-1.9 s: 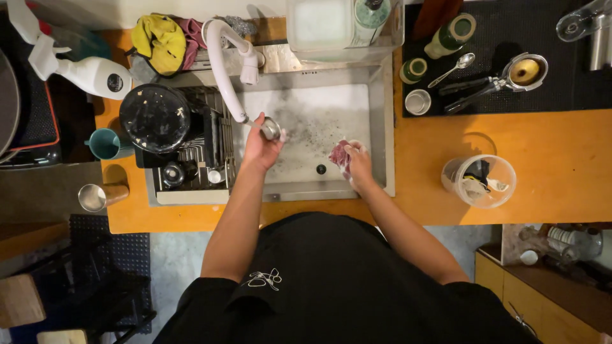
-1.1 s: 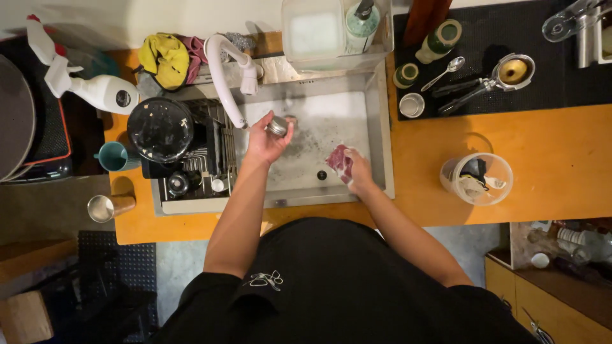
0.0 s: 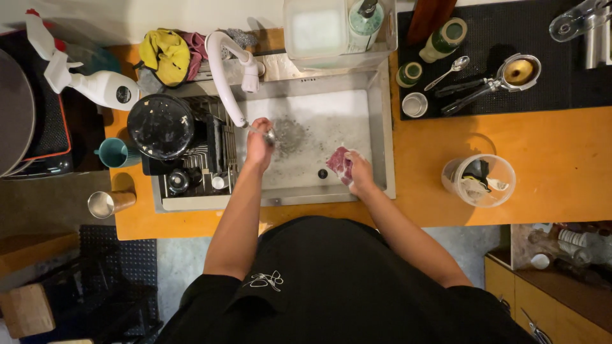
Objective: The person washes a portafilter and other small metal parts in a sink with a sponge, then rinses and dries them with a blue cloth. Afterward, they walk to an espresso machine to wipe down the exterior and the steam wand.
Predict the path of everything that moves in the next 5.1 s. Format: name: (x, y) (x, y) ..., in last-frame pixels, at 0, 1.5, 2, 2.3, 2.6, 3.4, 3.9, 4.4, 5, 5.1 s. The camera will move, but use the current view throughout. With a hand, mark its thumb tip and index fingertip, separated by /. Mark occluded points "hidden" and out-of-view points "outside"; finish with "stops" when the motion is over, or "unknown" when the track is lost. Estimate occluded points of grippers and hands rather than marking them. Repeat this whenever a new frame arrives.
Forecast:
small metal filter basket: (270, 138) (369, 114) (413, 109) stops
dark pink sponge: (338, 162) (334, 174) (357, 167) (343, 162) (344, 159) (320, 141) (327, 142) (341, 153) (344, 156) (345, 158)
metal coffee tamper with black handle: (322, 173) (322, 173) (324, 177) (325, 179) (308, 165) (311, 159) (314, 143) (271, 145) stops
left hand: (264, 125)/(267, 121) (372, 128)/(376, 100) (365, 129)/(366, 114) (330, 180)/(323, 177) (300, 153)/(301, 160) (308, 150)/(307, 159) (314, 144)/(314, 140) (270, 138)/(275, 138) (278, 152)/(278, 146) (278, 151)/(278, 144)
right hand: (348, 153)/(347, 152) (337, 167)/(336, 163) (351, 160)/(350, 156) (347, 160)/(354, 151) (348, 156)/(354, 145) (312, 152)/(316, 137) (321, 146)/(318, 148) (335, 157)/(340, 149) (338, 161)/(342, 151) (338, 162)/(341, 152)

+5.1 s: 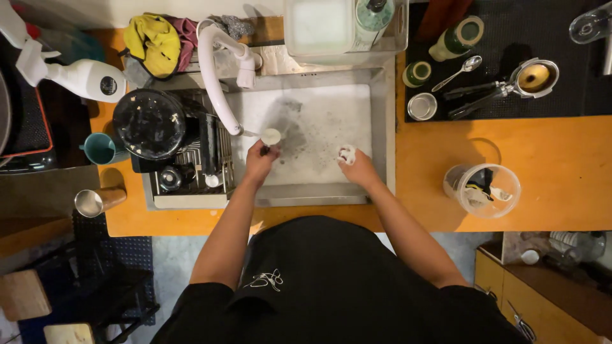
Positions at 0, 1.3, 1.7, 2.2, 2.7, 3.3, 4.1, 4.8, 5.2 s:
dark pink sponge: (346, 155) hidden hidden (339, 165) (328, 162) (334, 158) (319, 164) (322, 153) (366, 137)
metal coffee tamper with black handle: (270, 140) hidden (512, 56) (499, 61) stops
long knife with black handle: hidden hidden hidden hidden hidden (258, 129) (336, 127) (287, 142) (293, 165)
left hand: (276, 146)/(276, 138) (468, 102)/(487, 89) (479, 83)/(518, 48) (290, 153)/(290, 145) (282, 138)/(282, 137) (255, 118)/(260, 113) (310, 161)/(312, 168) (282, 176)/(280, 168) (278, 182)/(273, 172)
right hand: (338, 159)/(342, 148) (322, 170)/(322, 152) (337, 161)/(341, 144) (337, 172)/(339, 163) (325, 168)/(330, 161) (328, 168)/(329, 159) (315, 156)/(311, 155) (330, 139)/(324, 141) (362, 125)/(361, 127)

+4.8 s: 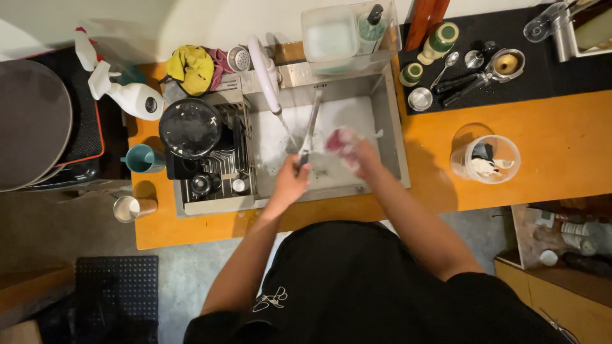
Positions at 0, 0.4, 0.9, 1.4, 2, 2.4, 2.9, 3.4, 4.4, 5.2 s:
dark pink sponge: (340, 143) (377, 129) (366, 150) (360, 159) (359, 163) (361, 161) (354, 162) (345, 150) (339, 149) (326, 41)
long knife with black handle: (310, 134) (318, 151) (296, 139) (294, 141) (193, 51) (196, 52) (205, 57) (201, 56) (203, 63) (217, 73)
left hand: (307, 164)/(304, 159) (304, 168)/(299, 160) (295, 128)/(286, 130) (288, 132)/(284, 121) (165, 35)/(164, 27) (172, 36)/(172, 26) (178, 42)/(180, 30) (177, 45)/(179, 34) (183, 52)/(187, 41) (298, 142)/(303, 136)
right hand: (347, 130)/(341, 133) (372, 119)/(371, 121) (363, 141)/(363, 142) (366, 147)/(363, 155) (364, 150)/(360, 158) (369, 148)/(361, 154) (361, 150)/(353, 153) (354, 138)/(343, 137) (347, 135)/(336, 135) (298, 107)/(294, 111)

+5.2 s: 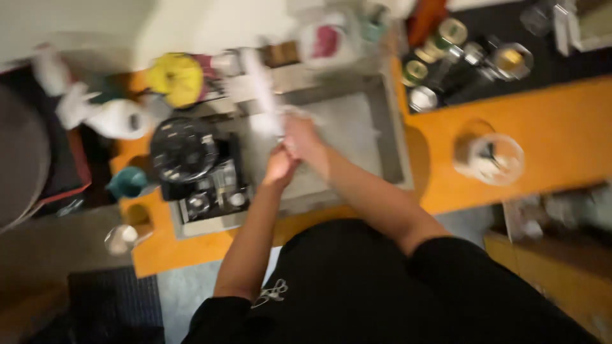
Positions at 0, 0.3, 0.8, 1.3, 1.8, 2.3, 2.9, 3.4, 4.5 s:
left hand: (298, 153)/(303, 145) (284, 156)/(297, 146) (268, 145)/(286, 136) (298, 134)/(302, 140) (255, 101)/(269, 102) (267, 133)/(260, 122) (296, 184)/(294, 183) stops
right hand: (294, 114)/(291, 118) (266, 122)/(260, 126) (269, 142)/(271, 146) (295, 146)/(284, 150) (284, 143)/(285, 153) (297, 167)/(289, 155) (283, 178)/(282, 177) (267, 174)/(284, 166) (267, 170)/(286, 163)

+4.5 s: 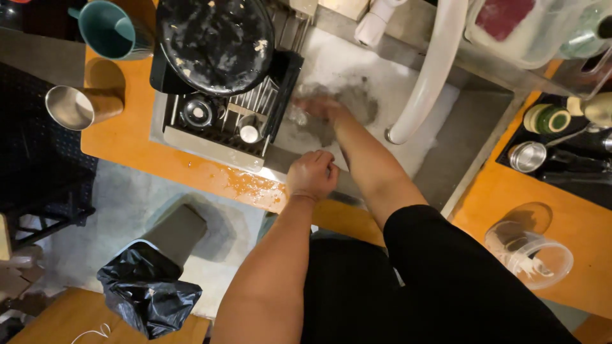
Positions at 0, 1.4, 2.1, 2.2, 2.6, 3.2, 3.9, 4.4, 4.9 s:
right hand: (298, 113)/(319, 114) (300, 105)/(312, 107) (299, 101)/(308, 104) (302, 106)/(313, 106) (316, 114)/(313, 106) (300, 107)/(319, 111) (299, 95)/(309, 107) (306, 101)/(311, 108) (319, 83)/(324, 90)

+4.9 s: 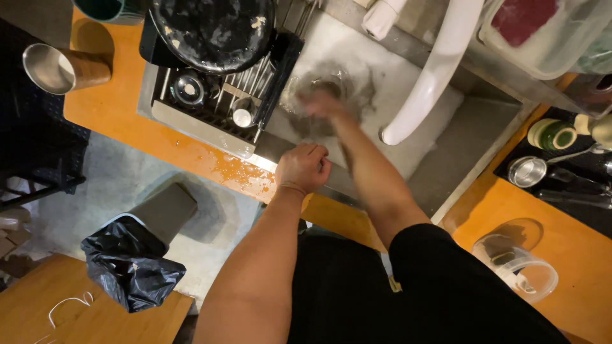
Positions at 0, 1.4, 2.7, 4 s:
left hand: (325, 155)/(324, 155) (327, 150)/(322, 146) (350, 53)/(348, 23) (364, 247)/(365, 251)
right hand: (325, 70)/(329, 78) (356, 66)/(344, 91) (372, 157)/(389, 152) (380, 280)/(427, 256)

